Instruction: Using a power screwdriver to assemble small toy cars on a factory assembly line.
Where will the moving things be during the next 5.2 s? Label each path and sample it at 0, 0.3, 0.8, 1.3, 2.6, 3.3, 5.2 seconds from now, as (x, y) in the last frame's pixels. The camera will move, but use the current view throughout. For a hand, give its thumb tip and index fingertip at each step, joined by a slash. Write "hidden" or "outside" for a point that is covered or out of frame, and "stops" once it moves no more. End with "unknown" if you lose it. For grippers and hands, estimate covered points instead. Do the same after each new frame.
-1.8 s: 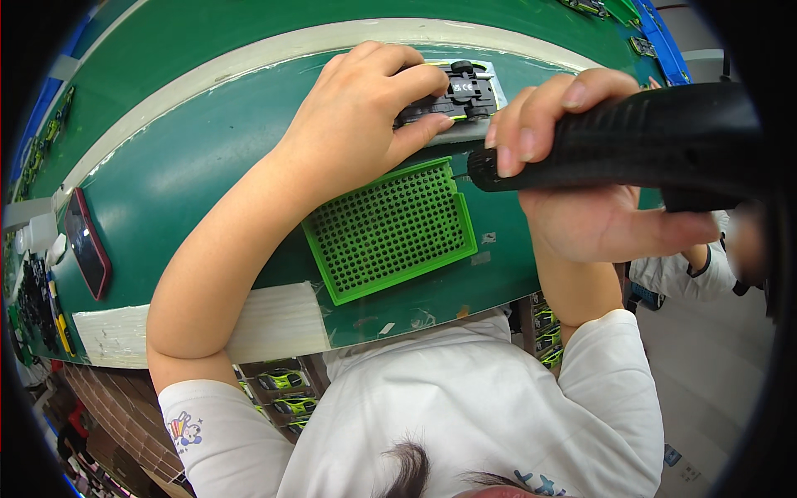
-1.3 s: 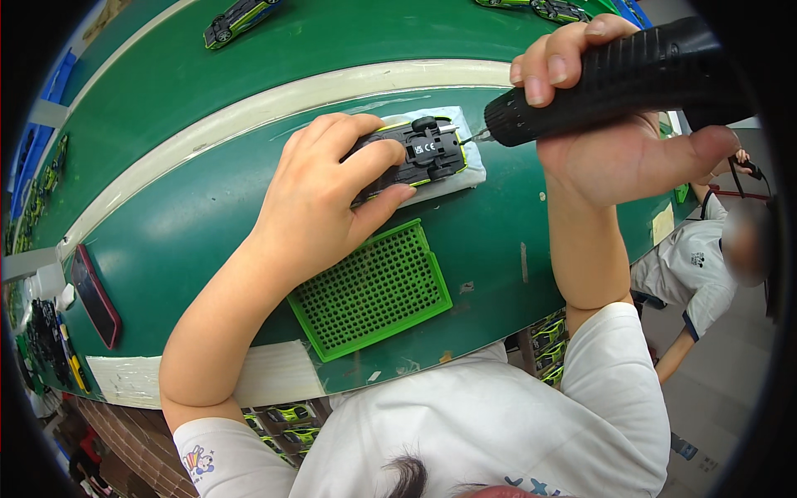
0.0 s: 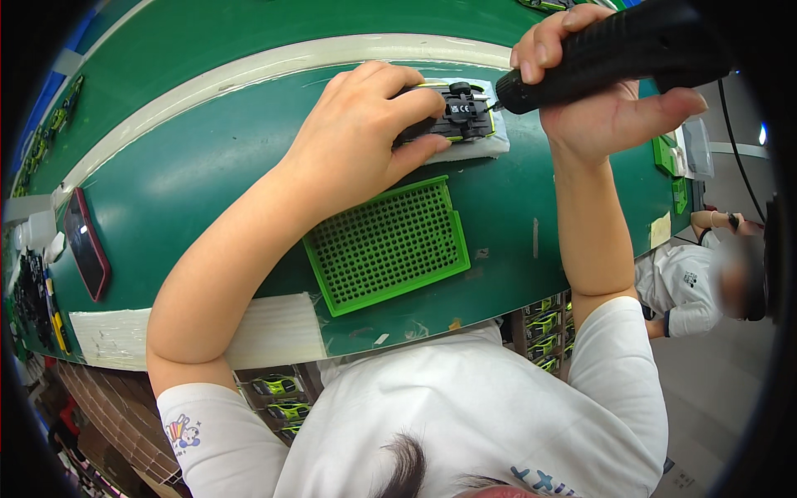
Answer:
black power screwdriver: (613, 55) (629, 167) (602, 165) (615, 191) outside outside hidden
green and black toy car: (436, 116) (438, 113) (438, 110) (434, 120) (419, 115) (408, 122) (305, 439)
left hand: (432, 140)/(429, 111) (435, 135)/(431, 106) (437, 132)/(431, 102) (436, 142)/(433, 94) (383, 161)/(367, 84) (387, 157)/(369, 90) (291, 425)/(270, 434)
right hand: (698, 77)/(562, 23) (716, 283)/(621, 125) (687, 284)/(553, 133) (667, 305)/(539, 158) (744, 216)/outside (649, 58)/(364, 4) unknown

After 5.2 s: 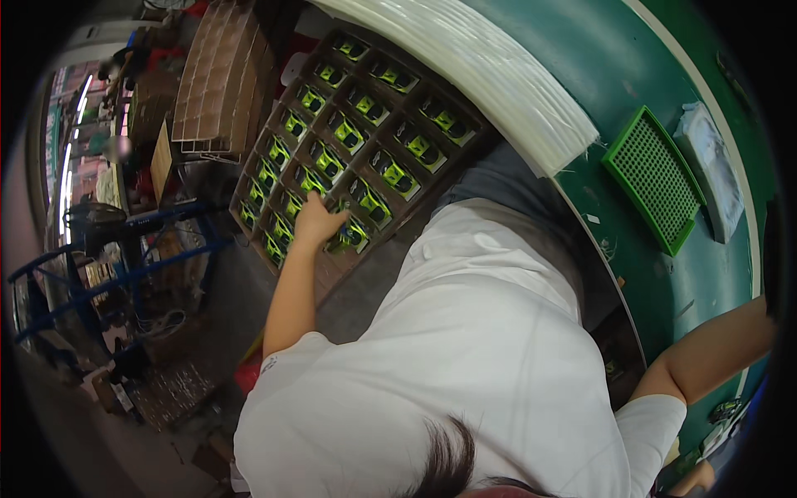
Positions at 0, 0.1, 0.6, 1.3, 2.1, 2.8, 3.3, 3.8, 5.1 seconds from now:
left hand: (344, 214)/(317, 200) (339, 227)/(312, 216) (307, 222)/(300, 225) unknown

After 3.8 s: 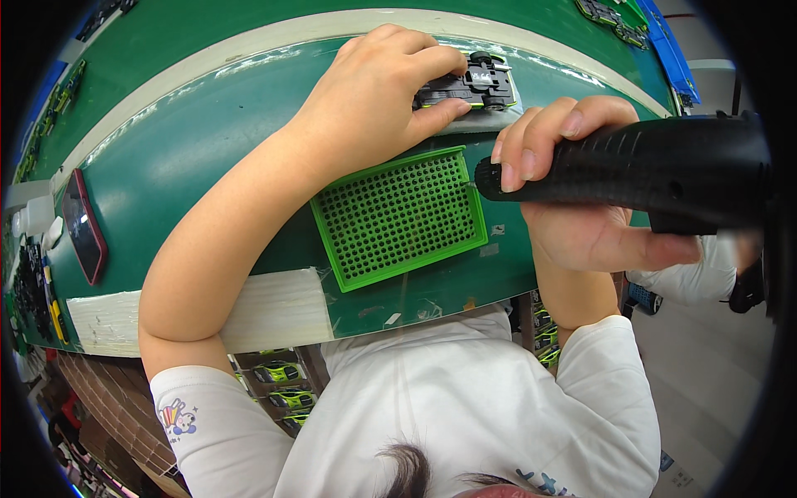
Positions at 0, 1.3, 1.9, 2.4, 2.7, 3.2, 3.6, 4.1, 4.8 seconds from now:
black power screwdriver: (629, 166) (636, 39) (641, 60) (636, 183) (631, 178) (641, 173) (654, 163) outside outside
green and black toy car: hidden (455, 87) (447, 85) (451, 87) (453, 87) (440, 85) (434, 81) (432, 86) (439, 80)
right hand: (691, 301)/(575, 128) (727, 145)/(596, 8) (733, 181)/(626, 22) (707, 303)/(600, 136) (702, 288)/(587, 138) (686, 293)/(572, 139) (716, 283)/(614, 118) unknown

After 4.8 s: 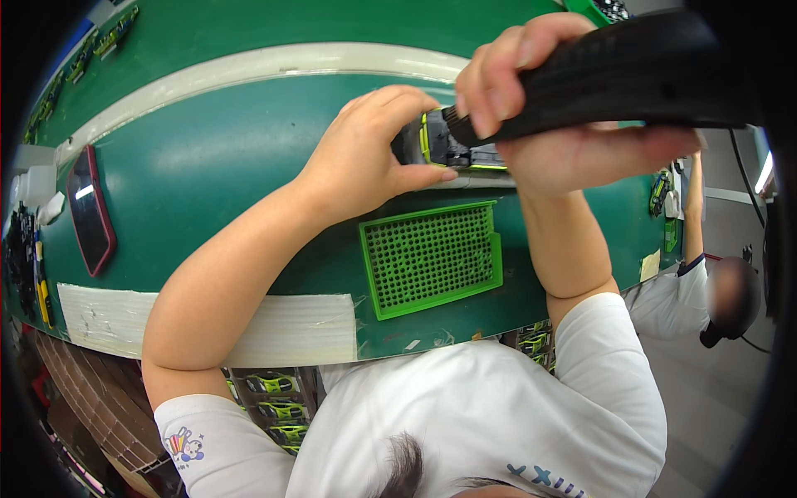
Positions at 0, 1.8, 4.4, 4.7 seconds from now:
green and black toy car: (476, 141) (260, 95) (319, 477) hidden
left hand: (435, 177)/(426, 114) (271, 128)/(237, 85) (303, 475)/(298, 483) (293, 448)/(282, 457)

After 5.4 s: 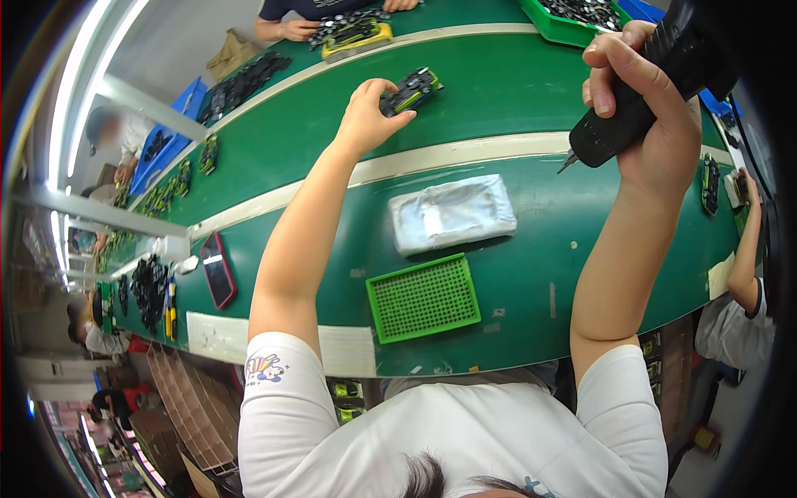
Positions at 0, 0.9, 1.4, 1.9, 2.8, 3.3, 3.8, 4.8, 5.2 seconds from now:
black power screwdriver: (648, 90) (586, 126) (502, 254) (519, 266) (518, 268) (540, 190) (521, 141) (550, 157) (523, 279)
green and black toy car: (410, 93) (457, 209) (449, 210) (449, 210) (452, 210) (453, 210) (453, 207) (456, 207) (448, 210)
left hand: (406, 115)/(391, 92) (451, 232)/(449, 201) (456, 223)/(453, 193) (455, 224)/(455, 196) (455, 224)/(454, 197) (453, 224)/(451, 200) (450, 228)/(450, 202) (459, 221)/(456, 197) (456, 224)/(454, 199)
right hand: (628, 58)/(622, 47) (633, 97)/(595, 78) (612, 373)/(469, 230) (605, 365)/(484, 242) (592, 368)/(480, 245) (673, 302)/(502, 154) (630, 195)/(498, 117) (667, 209)/(510, 139) (606, 373)/(492, 251)

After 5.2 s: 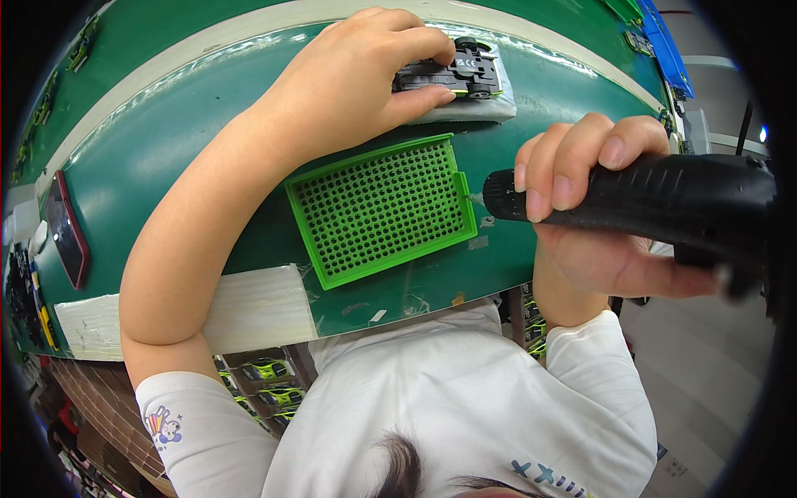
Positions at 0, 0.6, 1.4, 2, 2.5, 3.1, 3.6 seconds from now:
black power screwdriver: (635, 199) (631, 201) (663, 182) outside outside hidden hidden
green and black toy car: (436, 71) (437, 69) (419, 66) (419, 72) (416, 73) (394, 79) (83, 314)
left hand: (442, 94)/(439, 59) (443, 98)/(439, 55) (384, 116)/(347, 23) (384, 118)/(364, 38) (386, 122)/(361, 52) (375, 117)/(355, 46) (66, 293)/(23, 267)
right hand: (711, 328)/(628, 150) (691, 332)/(595, 160) (709, 306)/(614, 131) unknown

